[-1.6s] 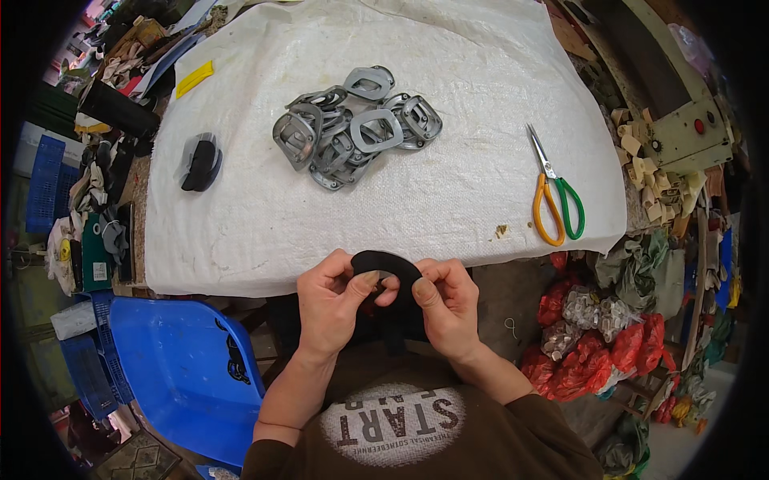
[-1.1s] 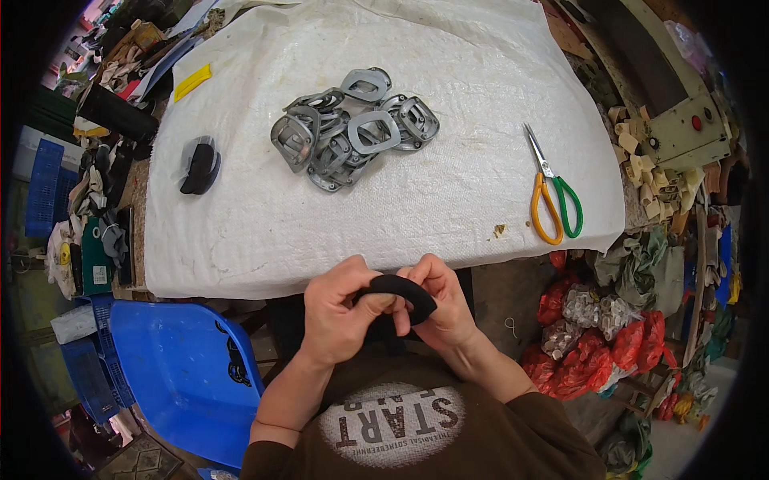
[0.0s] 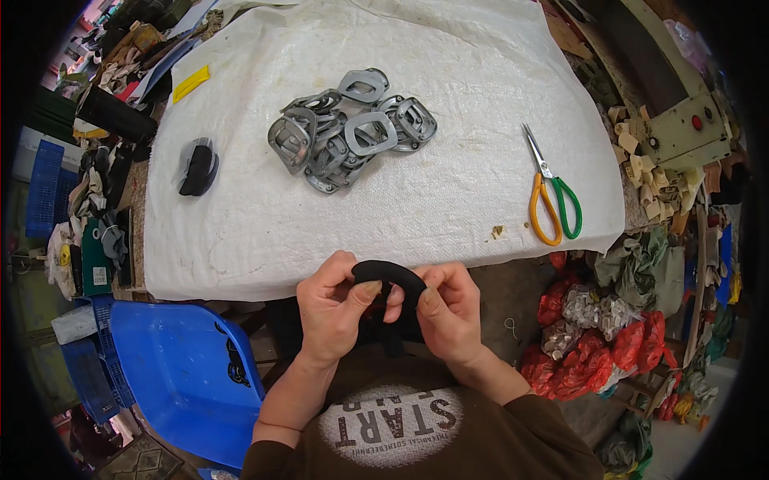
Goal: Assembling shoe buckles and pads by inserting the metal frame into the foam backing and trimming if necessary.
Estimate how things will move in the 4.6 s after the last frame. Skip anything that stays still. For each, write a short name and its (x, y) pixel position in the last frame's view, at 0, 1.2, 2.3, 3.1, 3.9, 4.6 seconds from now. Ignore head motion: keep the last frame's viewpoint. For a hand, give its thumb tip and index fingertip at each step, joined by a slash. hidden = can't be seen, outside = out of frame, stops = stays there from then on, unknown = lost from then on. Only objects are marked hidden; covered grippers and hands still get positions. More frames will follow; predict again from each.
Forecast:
black fabric-covered buckle: (388, 281) (387, 291) (401, 313) (397, 312) (382, 266) (388, 283)
left hand: (377, 281)/(376, 279) (392, 293)/(384, 284) (399, 307)/(398, 293) (385, 311)/(395, 295) (394, 272)/(384, 254) (376, 283)/(373, 274)
right hand: (426, 296)/(422, 284) (428, 286)/(422, 293) (420, 289)/(414, 298) (421, 298)/(408, 303) (405, 280)/(411, 280) (413, 282)/(413, 275)

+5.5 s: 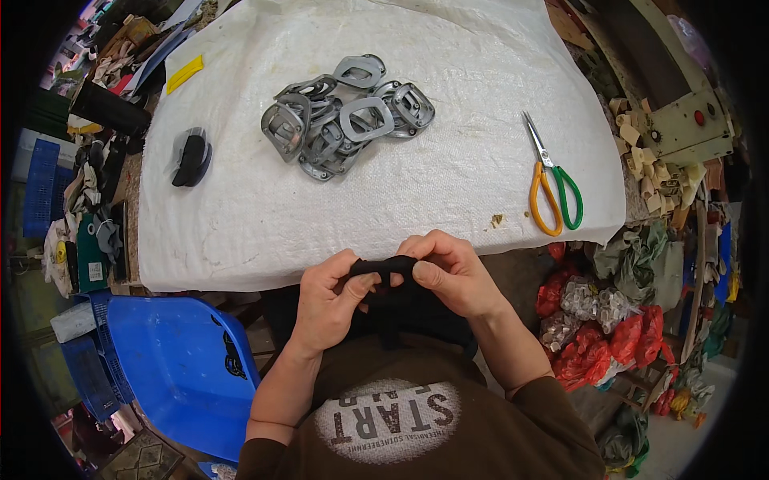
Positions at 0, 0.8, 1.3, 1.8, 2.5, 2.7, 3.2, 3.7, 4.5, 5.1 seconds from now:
black fabric-covered buckle: (384, 268) (385, 279) (377, 257) (379, 282) (374, 278) (375, 284) (379, 281) (387, 271) (390, 266) (385, 272)
left hand: (372, 273)/(373, 281) (373, 273)/(376, 281) (366, 259)/(369, 271) (368, 280)/(371, 279) (379, 282)/(372, 275) (379, 284)/(370, 280) (377, 282)/(369, 277) (392, 276)/(383, 271) (380, 275)/(380, 257) (384, 275)/(381, 264)
right hand: (417, 269)/(405, 267) (429, 284)/(418, 277) (410, 258)/(404, 254) (416, 268)/(407, 275) (405, 273)/(403, 275) (407, 269)/(406, 274) (413, 265)/(392, 227) (403, 268)/(399, 257) (408, 268)/(398, 256) (402, 270)/(401, 268)

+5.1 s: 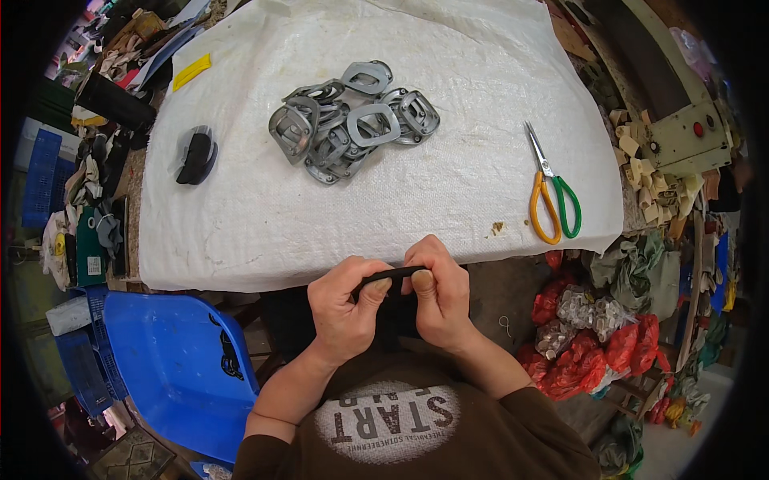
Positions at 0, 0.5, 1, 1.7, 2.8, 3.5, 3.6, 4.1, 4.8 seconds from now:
black fabric-covered buckle: (392, 275) (400, 286) (387, 275) (388, 283) (395, 296) (399, 291) (401, 290) (401, 293) (396, 279)
left hand: (391, 277)/(387, 267) (370, 272)/(402, 268) (374, 274)/(380, 244) (368, 266)/(388, 286) (387, 274)/(399, 306) (389, 267)/(393, 303) (386, 265)/(394, 300) (381, 262)/(392, 289) (364, 264)/(379, 286)
right hand: (409, 273)/(407, 271) (412, 295)/(425, 279) (412, 283)/(412, 241) (412, 269)/(402, 248) (408, 265)/(403, 280) (426, 262)/(405, 271) (420, 268)/(405, 276) stops

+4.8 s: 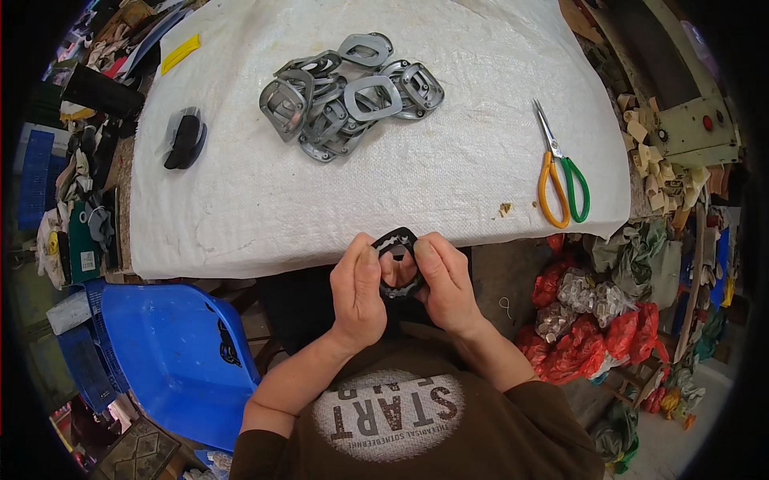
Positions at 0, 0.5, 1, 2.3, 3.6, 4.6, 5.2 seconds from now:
black fabric-covered buckle: (396, 263) (387, 250) (388, 241) (203, 370) hidden hidden hidden
silver metal buckle frame: (373, 97) (373, 97) (373, 97) (352, 101) (375, 147) (407, 157) (408, 156)
gray streaked pad: hidden hidden hidden hidden (193, 154) (309, 191) (308, 195)
black slotted fabric pads: (184, 140) (184, 140) (184, 140) (184, 140) (194, 164) (315, 213) (307, 215)
left hand: (362, 247)/(379, 270) (371, 233)/(386, 260) (371, 238)/(383, 257) (205, 360)/(200, 360) (204, 182)/(198, 161) (322, 239)/(324, 206) (310, 235)/(312, 208)
right hand: (420, 245)/(403, 261) (418, 251)/(396, 251) (410, 250)/(395, 239) (320, 156)/(302, 103) (371, 202)/(359, 192) (411, 203)/(409, 176) (351, 228)/(337, 193)

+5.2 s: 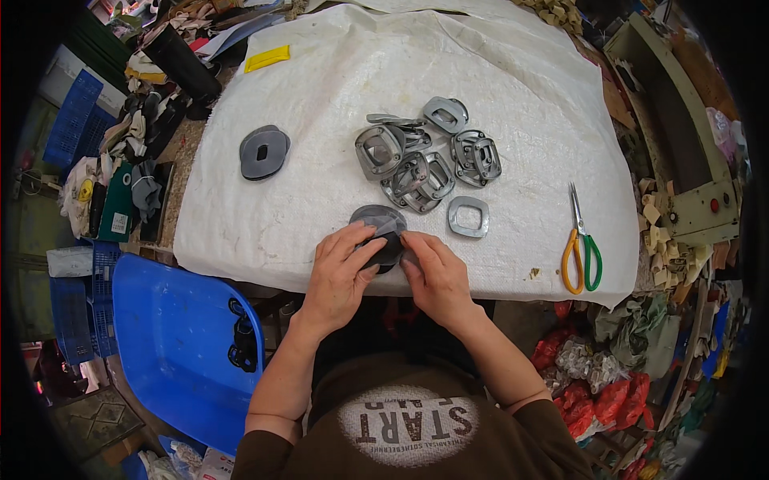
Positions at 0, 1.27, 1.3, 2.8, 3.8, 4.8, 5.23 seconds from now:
gray streaked pad: (377, 230) (336, 209) stops
black slotted fabric pads: (379, 248) (262, 203) (257, 198) (444, 275) (431, 263) (429, 259) (433, 269)
left hand: (373, 266)/(381, 243) (239, 216)/(265, 189) (235, 208)/(262, 182) (429, 286)/(437, 265) (395, 254)/(420, 258) (421, 280)/(429, 274) (429, 285)/(427, 287)
right hand: (408, 267)/(406, 235) (379, 239)/(376, 222) (381, 239)/(379, 223) (444, 287)/(447, 279) (530, 308)/(533, 302) (433, 288)/(444, 274) (438, 294)/(444, 280)

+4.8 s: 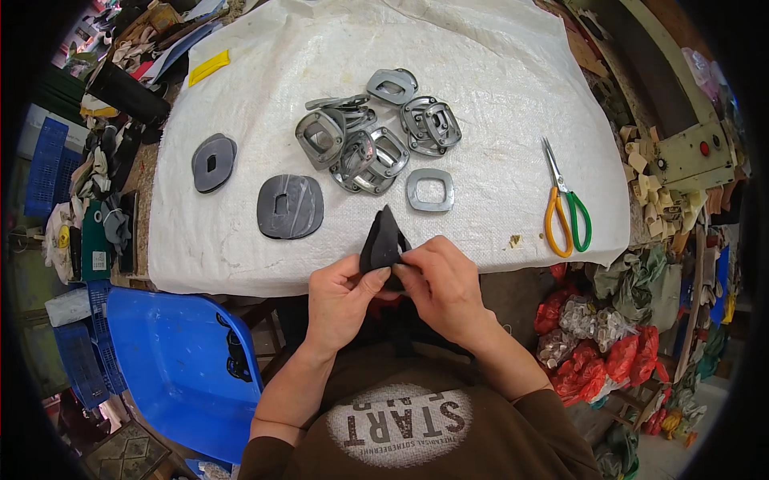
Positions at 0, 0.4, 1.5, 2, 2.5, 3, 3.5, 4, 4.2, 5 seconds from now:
black slotted fabric pads: (383, 246) (386, 257) (386, 263) (388, 261) (389, 260) (392, 265) (373, 242) (365, 239) (365, 239) (339, 247)
black slotted fabric pad: hidden hidden hidden hidden hidden hidden (506, 229) (478, 228) stops
black slotted fabric pad: hidden hidden hidden hidden hidden hidden (422, 239) (403, 242) stops
left hand: (385, 268)/(395, 260) (394, 273)/(394, 273) (396, 272)/(394, 276) (400, 272)/(397, 273) (400, 272)/(397, 274) (400, 277)/(392, 278) (379, 249)/(387, 227) (372, 246)/(379, 237) (370, 246)/(376, 239) (337, 252)/(345, 239)
right hand: (401, 274)/(409, 258) (406, 280)/(409, 264) (414, 279)/(409, 267) (413, 275)/(413, 265) (414, 275)/(413, 265) (420, 279)/(417, 272) (535, 225)/(526, 220) (457, 249)/(462, 237) (435, 262)/(432, 241) (434, 264)/(436, 246)

